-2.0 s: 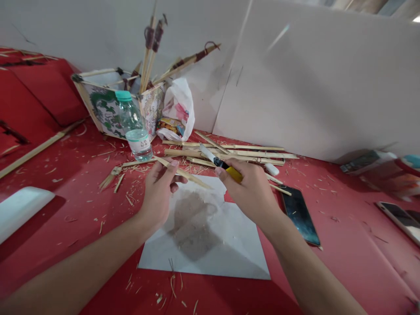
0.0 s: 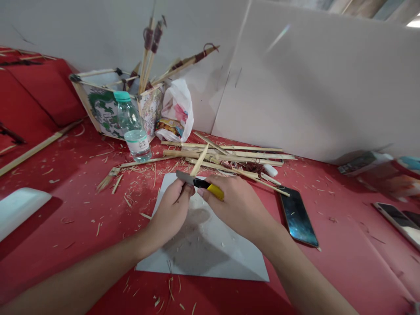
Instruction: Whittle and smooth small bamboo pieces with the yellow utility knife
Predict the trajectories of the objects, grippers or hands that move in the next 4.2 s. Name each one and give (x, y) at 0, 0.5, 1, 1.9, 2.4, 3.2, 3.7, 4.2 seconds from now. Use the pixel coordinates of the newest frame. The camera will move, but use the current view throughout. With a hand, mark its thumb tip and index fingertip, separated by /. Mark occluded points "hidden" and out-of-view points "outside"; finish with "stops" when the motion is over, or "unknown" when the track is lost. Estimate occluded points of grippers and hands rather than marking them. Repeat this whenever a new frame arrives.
left hand: (194, 183)/(193, 190) (200, 180)/(193, 192) (198, 179)/(192, 194) (198, 177)/(185, 196) (195, 181)/(191, 198) (194, 179)/(189, 198) stops
right hand: (202, 190)/(209, 197) (204, 184)/(208, 188) (203, 186)/(204, 185) (203, 186)/(203, 179) (202, 190)/(207, 195) (203, 188)/(204, 185) (204, 190)/(210, 199) (203, 186)/(205, 187)

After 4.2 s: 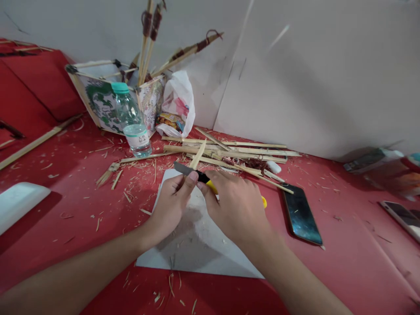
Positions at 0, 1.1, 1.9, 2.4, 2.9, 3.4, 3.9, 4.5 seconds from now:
yellow utility knife: (214, 186) (212, 185) (216, 190) (214, 189) (228, 178) (226, 181) (220, 186) (223, 182)
left hand: (196, 175)/(188, 193) (194, 174)/(185, 194) (199, 176)/(194, 192) (197, 175)/(191, 192) (191, 173)/(195, 189) (197, 178)/(203, 186) (198, 178)/(197, 191) (201, 182)/(204, 184)
right hand: (205, 182)/(207, 183) (204, 182)/(205, 175) (206, 187)/(214, 196) (205, 186)/(210, 191) (216, 175)/(216, 171) (214, 177)/(217, 185) (209, 182)/(215, 191) (216, 180)/(216, 184)

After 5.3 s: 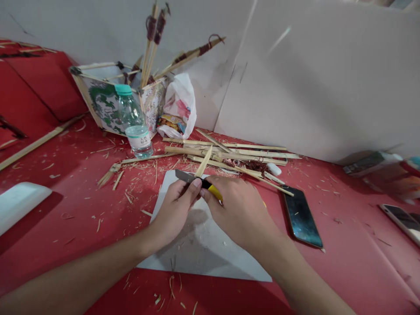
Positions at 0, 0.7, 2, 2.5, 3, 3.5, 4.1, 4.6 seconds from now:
yellow utility knife: (215, 192) (218, 191) (214, 191) (223, 189) stops
small pointed bamboo piece: (199, 172) (195, 171) (195, 173) (190, 166) (194, 169) (197, 174) stops
left hand: (202, 179)/(198, 194) (198, 179)/(198, 187) (198, 179)/(194, 195) (195, 179)/(188, 188) (202, 179)/(194, 187) (201, 181)/(200, 192) (202, 178)/(195, 192) (198, 183)/(196, 199)

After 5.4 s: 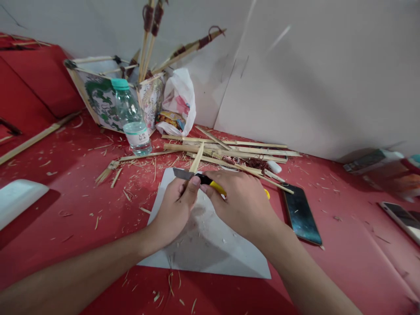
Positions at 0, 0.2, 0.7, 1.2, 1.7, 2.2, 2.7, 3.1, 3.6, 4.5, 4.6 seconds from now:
yellow utility knife: (218, 187) (219, 187) (220, 187) (219, 186) (215, 190) (214, 189) (216, 192) (214, 190) (225, 190) (241, 166) (252, 163)
small pointed bamboo piece: (194, 170) (194, 170) (196, 170) (195, 171) (197, 172) (195, 172) (196, 173) (194, 171) (196, 172) (200, 180) (199, 174)
left hand: (197, 179)/(191, 196) (197, 179)/(197, 192) (199, 177)/(200, 192) (198, 176)/(194, 194) (196, 180)/(195, 195) (195, 178)/(195, 193) (198, 180)/(195, 196) (197, 177)/(192, 194) (201, 181)/(192, 200) (202, 177)/(196, 199) (201, 176)/(197, 198)
right hand: (207, 185)/(205, 183) (208, 185)/(206, 185) (209, 185)/(211, 191) (208, 184)/(209, 186) (206, 188)/(213, 198) (206, 186)/(210, 192) (208, 188)/(217, 200) (207, 185)/(212, 192) (212, 190)/(214, 197) (229, 162)/(227, 156) (238, 158)/(235, 155)

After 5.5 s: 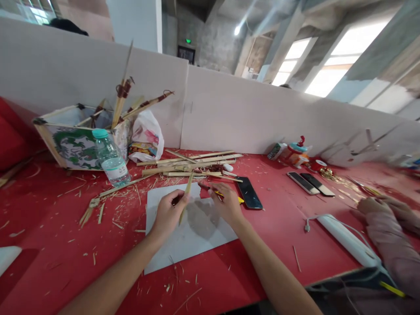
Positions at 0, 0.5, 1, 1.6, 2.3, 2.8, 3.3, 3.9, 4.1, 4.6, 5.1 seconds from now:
small pointed bamboo piece: (186, 197) (200, 212) (206, 217) (204, 210) (208, 217) (201, 212) (198, 212) (181, 224) (180, 224) stops
left hand: (191, 194)/(189, 201) (205, 209)/(202, 218) (190, 194)/(192, 196) (191, 195)/(192, 201) (190, 196)/(188, 197) (190, 196)/(188, 198) (184, 193)/(182, 194) (173, 195)/(177, 194) stops
right hand: (210, 191)/(207, 185) (204, 201)/(201, 202) (199, 204)/(195, 211) (199, 204)/(195, 211) (199, 204)/(191, 204) (196, 208)/(190, 201) (198, 212)/(189, 201) (191, 225)/(175, 220) (190, 226)/(174, 219) (193, 229)/(176, 223) (198, 235)/(176, 221)

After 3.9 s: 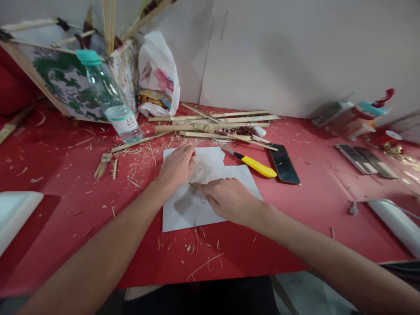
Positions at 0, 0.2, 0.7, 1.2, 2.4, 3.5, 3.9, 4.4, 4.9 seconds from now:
small pointed bamboo piece: (202, 191) (200, 190) (200, 191) (198, 192) hidden (200, 204) hidden hidden hidden
right hand: (213, 193)/(195, 186) (213, 194)/(194, 184) (216, 197)/(196, 189) (221, 204)/(196, 186) (221, 210)/(197, 190) (214, 214)/(195, 189) (212, 209)/(196, 187) (211, 213)/(196, 188) (213, 217)/(197, 191)

